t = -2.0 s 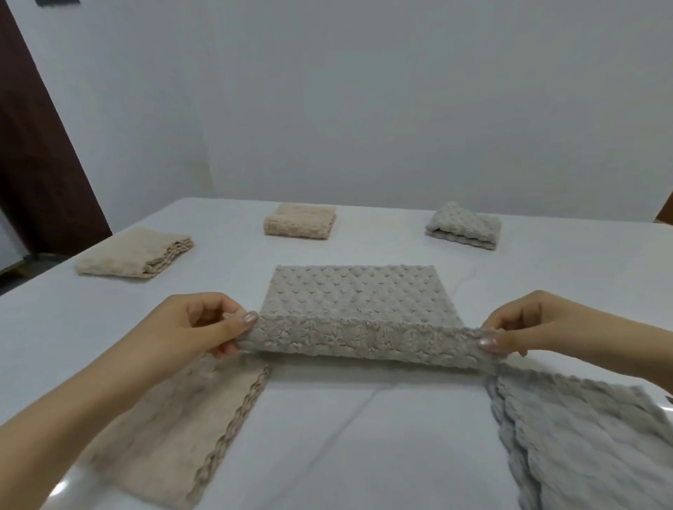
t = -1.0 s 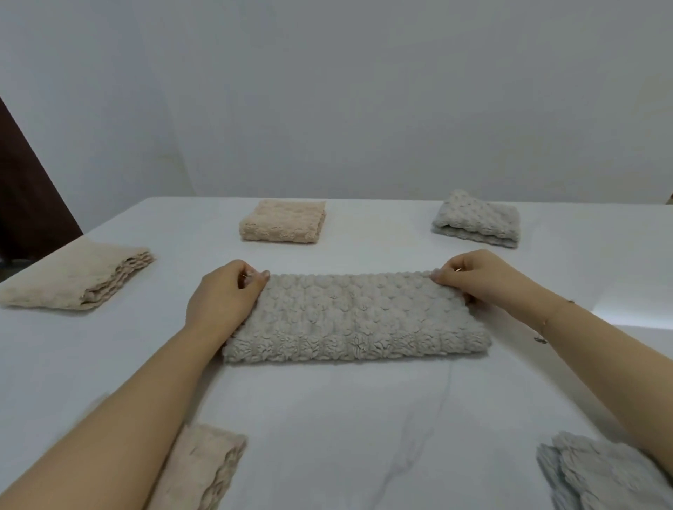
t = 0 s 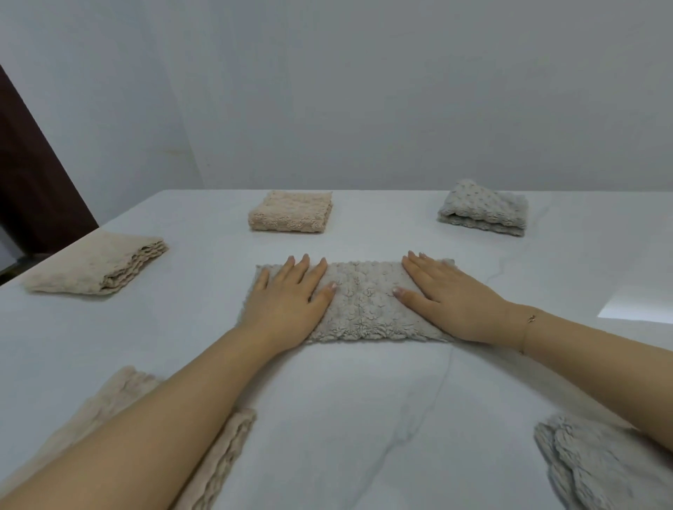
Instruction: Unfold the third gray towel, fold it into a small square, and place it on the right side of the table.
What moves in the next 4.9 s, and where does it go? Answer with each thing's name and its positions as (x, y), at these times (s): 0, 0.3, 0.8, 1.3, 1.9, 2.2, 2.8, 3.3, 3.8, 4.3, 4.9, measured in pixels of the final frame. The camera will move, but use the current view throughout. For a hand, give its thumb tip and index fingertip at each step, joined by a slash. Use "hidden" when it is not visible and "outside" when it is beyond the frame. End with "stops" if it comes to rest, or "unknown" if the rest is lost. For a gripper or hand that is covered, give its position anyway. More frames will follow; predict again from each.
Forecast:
gray textured towel: (357, 301) (357, 301) (349, 298) (353, 298) (331, 294) (312, 300) (306, 305) (304, 310) (307, 309) (323, 298) (607, 259)
left hand: (329, 284)/(325, 256) (324, 278)/(322, 252) (493, 329)/(481, 312) (477, 303)/(488, 307) (294, 248)/(277, 264) (247, 285)/(238, 277) (231, 290)/(232, 293) (226, 297)/(229, 297) (235, 285)/(230, 303) (267, 291)/(260, 290) (552, 227)/(517, 212)
right hand: (398, 291)/(402, 255) (430, 284)/(429, 255) (480, 244)/(455, 245) (495, 281)/(457, 250) (361, 242)/(358, 246) (310, 253)/(314, 255) (301, 258)/(308, 243) (262, 317)/(276, 268) (305, 254)/(323, 249) (331, 287)/(328, 281) outside/(634, 235)

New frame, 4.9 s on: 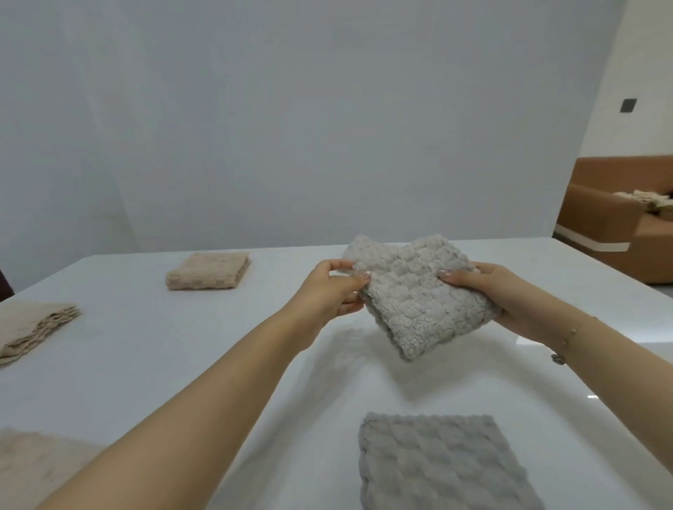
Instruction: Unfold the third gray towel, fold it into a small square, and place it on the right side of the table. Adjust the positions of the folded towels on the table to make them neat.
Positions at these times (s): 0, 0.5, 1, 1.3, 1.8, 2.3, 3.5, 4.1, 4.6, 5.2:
gray textured towel: (419, 295) (598, 333) (607, 324) (594, 327) stops
beige folded towel: (37, 466) (37, 466) (37, 466) (37, 466) (37, 466) (37, 466) (37, 466) outside outside outside
left hand: (370, 276)/(356, 266) (514, 344)/(497, 316) (508, 346)/(494, 322) (506, 346)/(493, 322) (502, 346)/(490, 322) (366, 309)/(358, 277) outside outside outside outside/(18, 443)
right hand: (442, 277)/(431, 277) (619, 318)/(610, 320) (626, 308)/(638, 293) (605, 303)/(610, 284) (576, 321)/(573, 295) (434, 319)/(424, 279) outside/(26, 327) (14, 506)/(71, 496) (87, 470)/outside (99, 454)/(91, 502)

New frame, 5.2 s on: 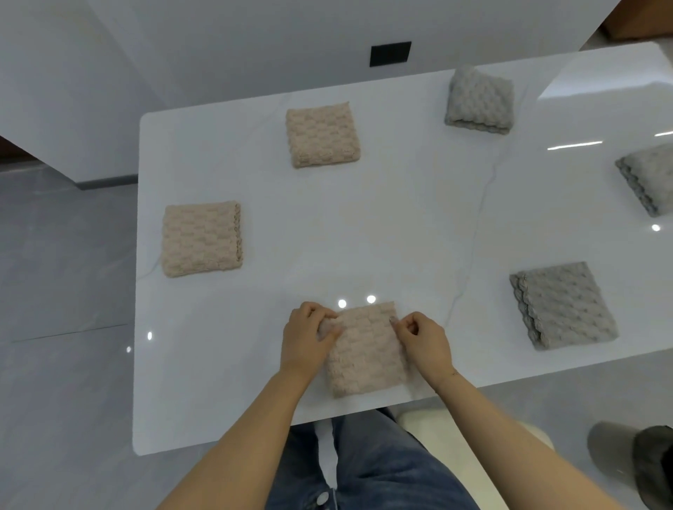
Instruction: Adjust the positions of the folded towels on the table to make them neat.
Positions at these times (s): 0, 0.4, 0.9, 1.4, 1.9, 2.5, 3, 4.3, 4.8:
beige folded towel: (202, 239) (202, 239) (202, 239) (202, 239) (202, 239) (205, 242) (199, 249) (192, 250) (192, 250)
left hand: (342, 326)/(337, 317) (335, 314)/(330, 323) (278, 320)/(269, 285) (157, 317)/(172, 278) (153, 257)/(165, 229) (190, 202)/(196, 200) (185, 218)/(184, 220) (179, 208)/(211, 189) (210, 129)/(242, 121)
right hand: (394, 317)/(401, 333) (380, 325)/(391, 328) (335, 320)/(356, 282) (190, 353)/(234, 316) (186, 333)/(234, 312) (189, 263)/(207, 274) (196, 266)/(189, 274) (178, 244)/(229, 252) (191, 160)/(227, 188)

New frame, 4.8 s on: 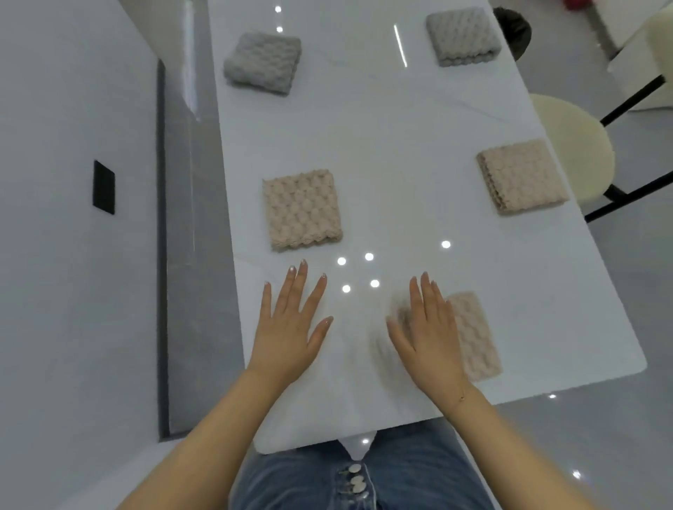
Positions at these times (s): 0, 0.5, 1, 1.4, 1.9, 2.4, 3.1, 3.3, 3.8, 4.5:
beige folded towel: (303, 209) (303, 209) (303, 209) (303, 209) (297, 213) (309, 200) (299, 213) (302, 207) (287, 215) (293, 215)
left hand: (325, 316)/(317, 275) (304, 284)/(308, 244) (311, 234)/(340, 213) (310, 196)/(340, 196) (320, 217)/(321, 205) (311, 182)/(322, 188) (285, 191)/(279, 197) (300, 176)/(289, 174) (286, 190)/(290, 188) (305, 181)/(302, 183)
right hand: (391, 318)/(417, 278) (361, 309)/(403, 285) (342, 295)/(393, 302) (312, 278)/(350, 287) (301, 257)/(322, 262) (299, 222)/(299, 218) (308, 221)/(335, 239) (305, 217)/(330, 232) (290, 227)/(316, 238) (318, 238)/(317, 239)

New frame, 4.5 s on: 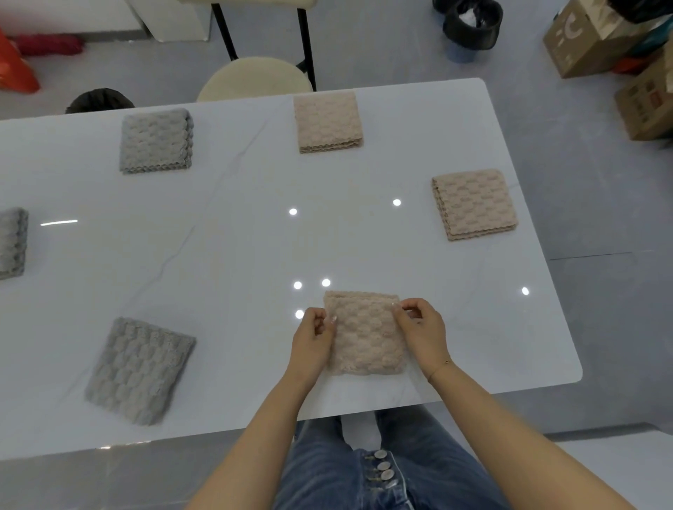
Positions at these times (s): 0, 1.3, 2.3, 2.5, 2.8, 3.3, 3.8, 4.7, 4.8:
left hand: (333, 316)/(334, 319) (348, 330)/(345, 301) (298, 338)/(289, 300) (257, 358)/(243, 320) (170, 378)/(156, 341) (92, 377)/(74, 340) (102, 381)/(99, 376) (100, 360)/(99, 353) (100, 359)/(103, 352)
right hand: (396, 306)/(396, 306) (372, 336)/(376, 302) (351, 344)/(364, 300) (298, 360)/(312, 313) (228, 371)/(240, 322) (122, 371)/(143, 327) (138, 360)/(160, 323) (139, 374)/(157, 371) (140, 375)/(167, 365)

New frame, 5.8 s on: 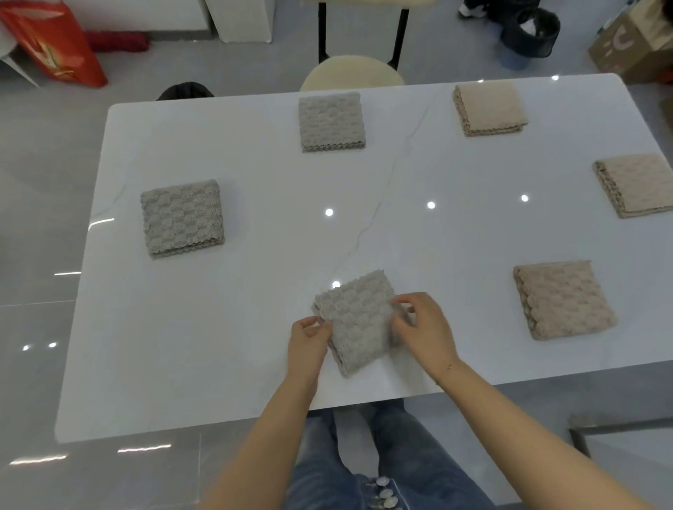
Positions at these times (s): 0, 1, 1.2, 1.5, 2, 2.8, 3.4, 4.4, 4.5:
left hand: (329, 318)/(318, 319) (326, 324)/(301, 298) (354, 329)/(343, 299) (348, 333)/(336, 302) (334, 316)/(308, 296) (252, 330)/(232, 288) (129, 286)/(134, 245) (179, 228)/(209, 210) (185, 218)/(215, 204)
right hand: (395, 314)/(394, 296) (387, 324)/(392, 313) (374, 329)/(381, 303) (376, 332)/(383, 310) (373, 316)/(370, 308) (307, 327)/(323, 280) (178, 305)/(217, 272) (149, 267)/(194, 266) (146, 262)/(187, 266)

